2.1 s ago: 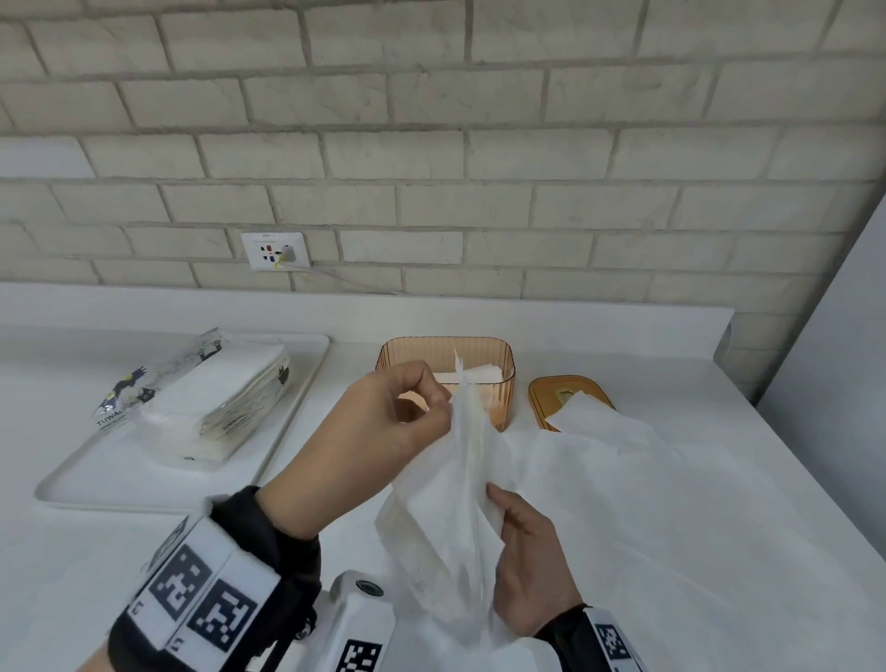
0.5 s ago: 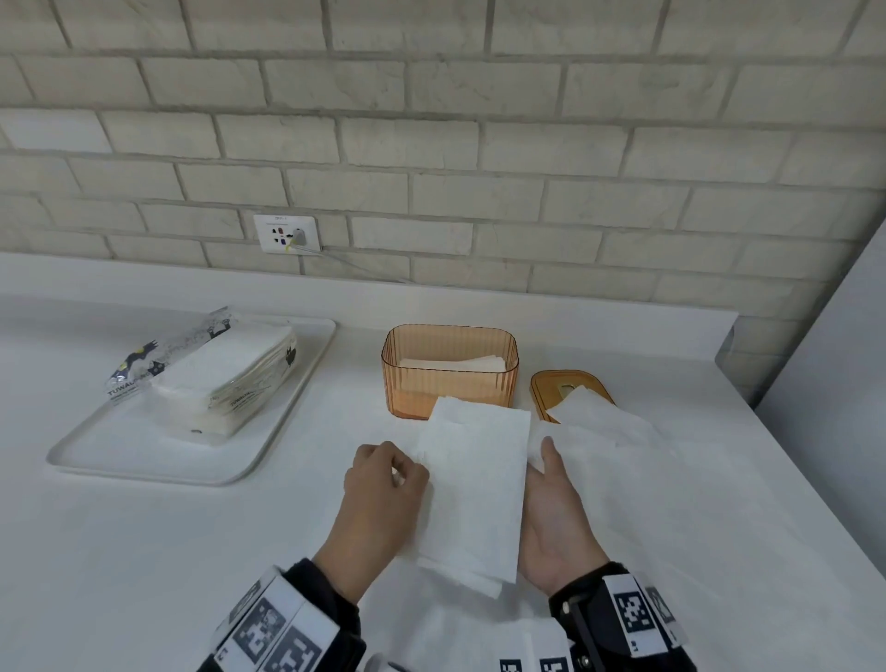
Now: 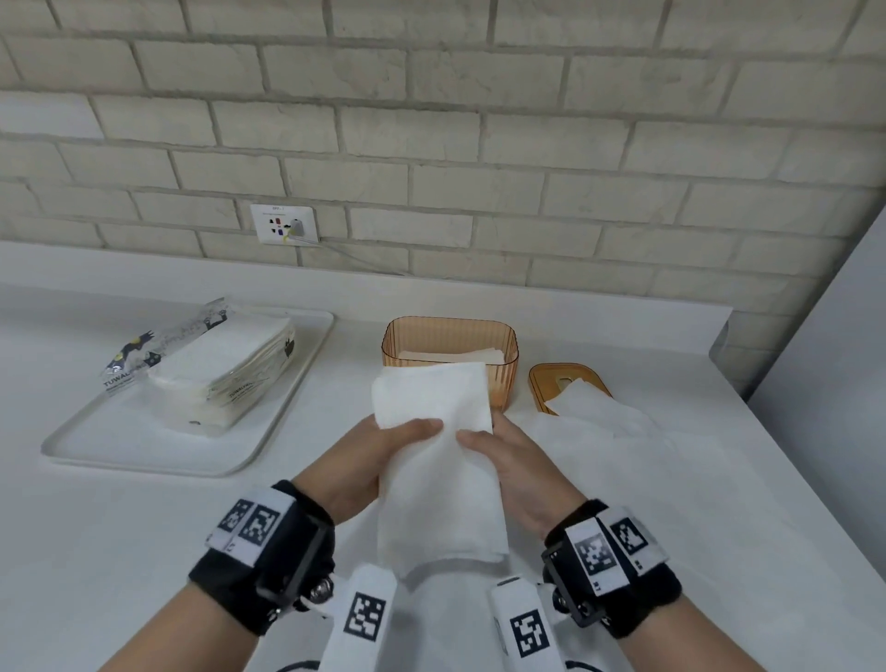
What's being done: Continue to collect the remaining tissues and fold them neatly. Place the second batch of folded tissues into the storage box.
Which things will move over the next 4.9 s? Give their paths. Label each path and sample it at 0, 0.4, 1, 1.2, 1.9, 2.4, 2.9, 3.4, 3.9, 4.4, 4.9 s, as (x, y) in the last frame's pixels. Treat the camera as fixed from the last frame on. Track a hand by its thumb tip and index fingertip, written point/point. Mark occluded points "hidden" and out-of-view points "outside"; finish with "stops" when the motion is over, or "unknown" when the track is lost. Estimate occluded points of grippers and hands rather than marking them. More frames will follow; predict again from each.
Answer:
stack of white tissues: (438, 464) (416, 418) (427, 478) (423, 450) (425, 456) (448, 339) (435, 300) (450, 349) (442, 363) (457, 362) (457, 362)
left hand: (442, 416)/(447, 412) (381, 391)/(387, 377) (394, 483)/(392, 464) (397, 464)/(399, 430) (393, 467)/(397, 453) (362, 405)/(366, 398) (397, 501)/(410, 460) (400, 508)/(410, 453) (393, 510)/(408, 458) (418, 547)/(408, 481) (506, 580)/(473, 516)
right hand: (454, 431)/(445, 403) (480, 437)/(464, 420) (478, 471)/(471, 442) (468, 454)/(470, 428) (470, 454)/(466, 434) (494, 341)/(487, 319) (473, 304)/(460, 303) (480, 354)/(496, 348) (472, 362)/(474, 361) (503, 344)/(498, 332) (605, 551)/(634, 568)

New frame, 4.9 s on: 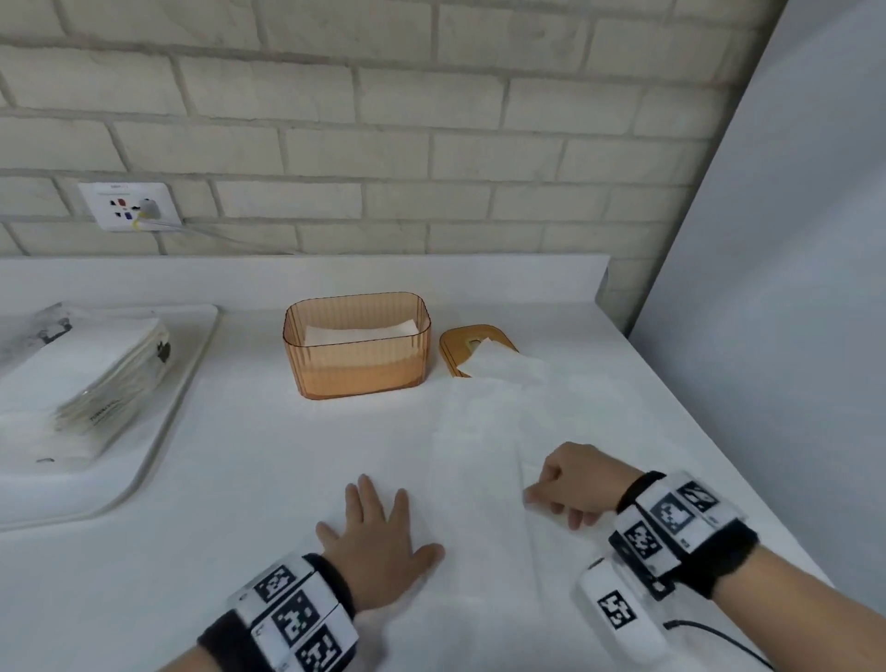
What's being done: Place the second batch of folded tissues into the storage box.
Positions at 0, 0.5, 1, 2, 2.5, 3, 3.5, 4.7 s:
stack of white tissues: (480, 492) (474, 449) (351, 438) (407, 471) (391, 464) (368, 464) (446, 369) (331, 427)
white tissue: hidden hidden hidden hidden (522, 423) (521, 415) (558, 382) hidden
left hand: (437, 544)/(399, 491) (459, 446)/(416, 428) (348, 429)/(362, 418) (392, 423)/(424, 430) (367, 442)/(387, 445) (348, 441)/(365, 450) (441, 343)/(446, 349) (314, 402)/(326, 404)
right hand: (523, 494)/(548, 503) (484, 434)/(476, 427) (459, 605)/(428, 547) (443, 406)/(467, 446) (532, 412)/(550, 398) (539, 410)/(548, 402) (565, 383)/(558, 382) (471, 406)/(476, 392)

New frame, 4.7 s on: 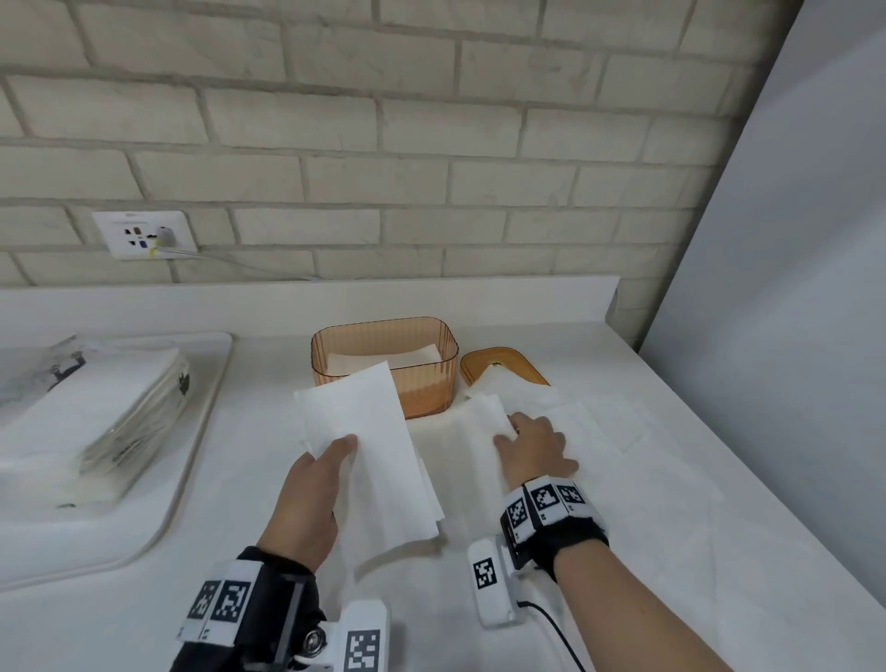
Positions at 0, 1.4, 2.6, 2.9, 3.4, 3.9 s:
stack of white tissues: (371, 460) (400, 484) (412, 526) (426, 521) (462, 496) (411, 521)
white tissue: hidden hidden (648, 514) (641, 509) (604, 420) hidden
left hand: (356, 435)/(364, 437) (389, 456)/(397, 449) (392, 500)/(397, 496) (406, 497)/(415, 494) (438, 472)/(449, 471) (388, 496)/(395, 492)
right hand: (505, 432)/(507, 418) (765, 517)/(794, 518) (637, 492)/(614, 466) (640, 505)/(610, 468) (596, 404)/(605, 417) (589, 451)/(605, 435)

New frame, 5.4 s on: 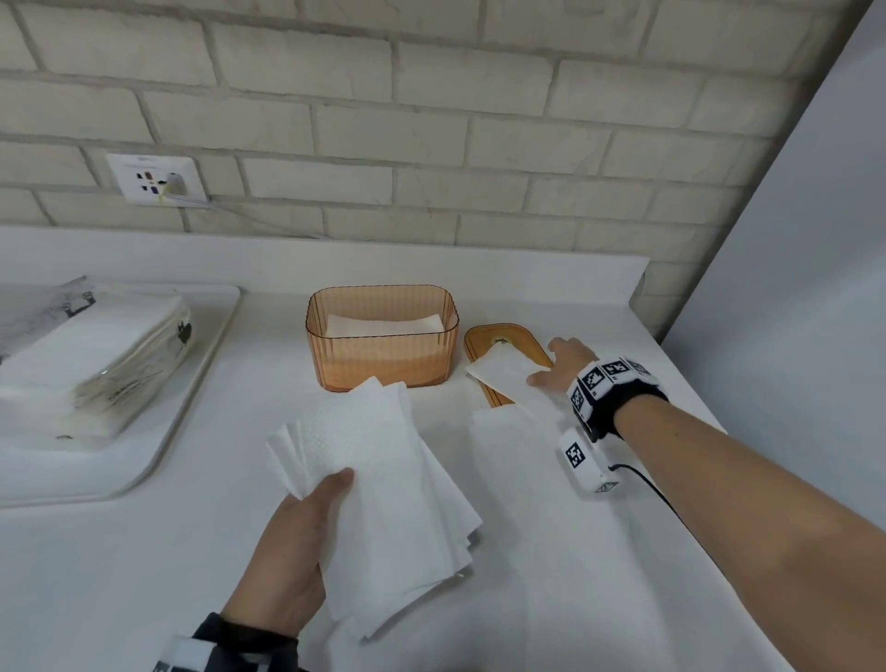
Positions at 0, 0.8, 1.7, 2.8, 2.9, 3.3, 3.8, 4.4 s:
stack of white tissues: (383, 502) (409, 491) (440, 526) (459, 530) (458, 529) (439, 513) (395, 437) (414, 428)
white tissue: (515, 376) (678, 392) hidden hidden hidden hidden hidden hidden
left hand: (356, 472)/(374, 466) (388, 459)/(405, 455) (422, 488)/(431, 488) (426, 453)/(464, 460) (433, 463)/(454, 458) (452, 478)/(458, 460) (378, 418)/(400, 405) (368, 432)/(357, 422)
right hand: (525, 378)/(552, 351) (683, 393)/(662, 410) (590, 604)/(625, 603) (480, 511)/(489, 487) (481, 488)/(498, 470) (456, 445)/(452, 408) (463, 458)/(442, 449) (472, 413)/(466, 381)

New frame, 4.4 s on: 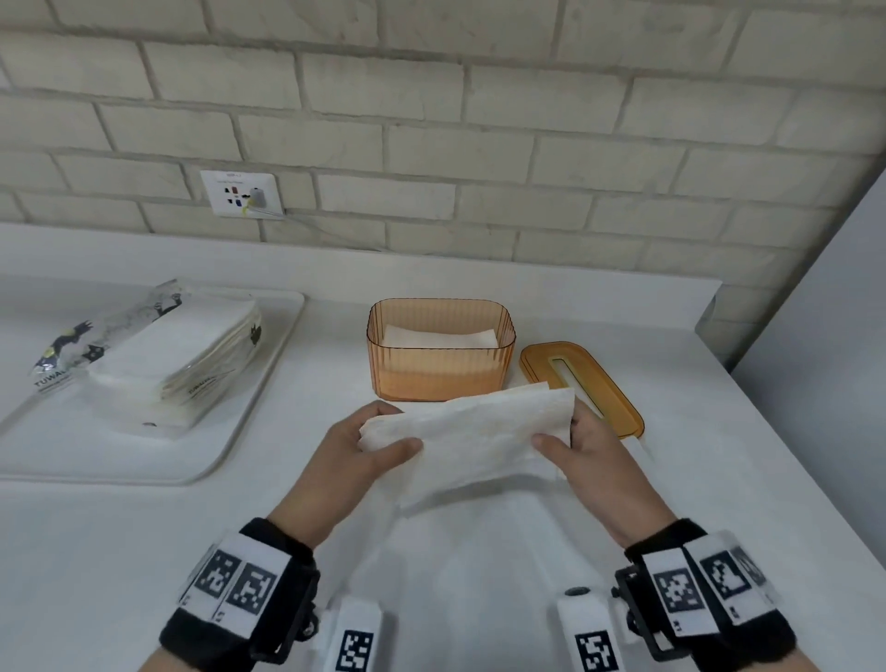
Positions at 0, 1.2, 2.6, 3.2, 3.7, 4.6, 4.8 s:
stack of white tissues: (471, 443) (477, 440) (467, 457) (449, 453) (452, 471) (452, 462) (456, 472)
left hand: (425, 444)/(414, 433) (481, 448)/(480, 422) (434, 467)/(432, 437) (426, 461)/(418, 431) (417, 480)/(407, 465) (439, 429)/(449, 422) (452, 429)/(464, 423)
right hand: (529, 433)/(525, 399) (503, 449)/(500, 401) (520, 438)/(516, 410) (509, 446)/(511, 413) (500, 472)/(499, 440) (520, 413)/(517, 391) (483, 457)/(474, 442)

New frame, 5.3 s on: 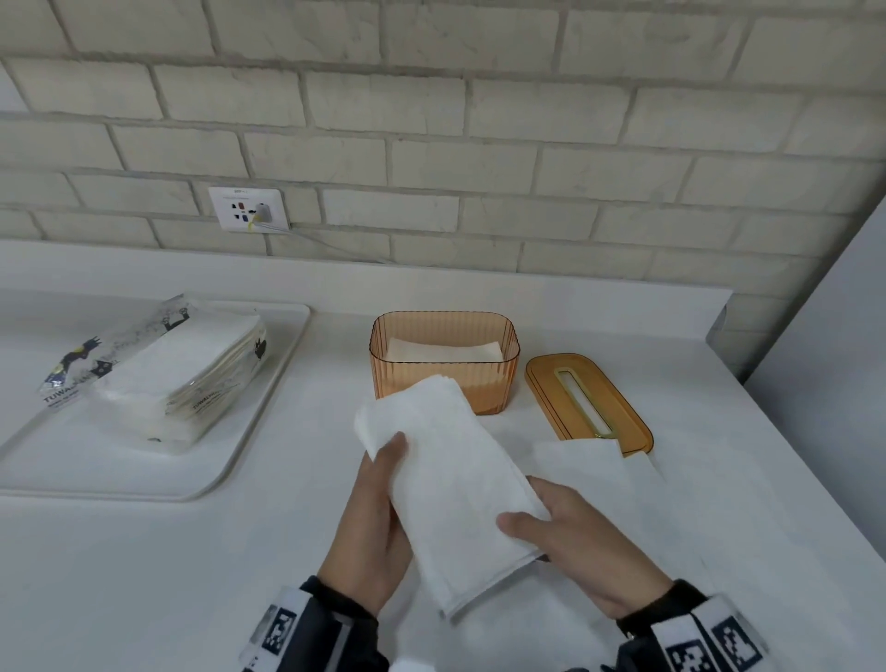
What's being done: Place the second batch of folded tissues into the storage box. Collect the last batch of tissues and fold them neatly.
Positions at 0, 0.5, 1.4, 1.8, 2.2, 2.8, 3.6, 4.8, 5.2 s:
stack of white tissues: (451, 489) (473, 520) (485, 440) (471, 294) (449, 340) (427, 359) (446, 354) stops
white tissue: hidden hidden hidden hidden hidden hidden (585, 513) (554, 473) (527, 489)
white tissue: hidden hidden hidden hidden hidden hidden (702, 487) (710, 470) (721, 418)
left hand: (406, 433)/(429, 421) (437, 484)/(447, 479) (368, 472)/(369, 450) (409, 549)/(374, 479) (407, 548)/(381, 531) (414, 554)/(379, 534) (534, 511)/(541, 455) (557, 430)/(557, 423) (519, 441)/(525, 438)
right hand: (498, 513)/(482, 491) (527, 475)/(511, 476) (546, 440)/(531, 417) (518, 319)/(509, 300) (487, 340)/(491, 337) (457, 371)/(441, 356) (699, 523)/(694, 516) (730, 508)/(751, 509) (765, 422)/(750, 415)

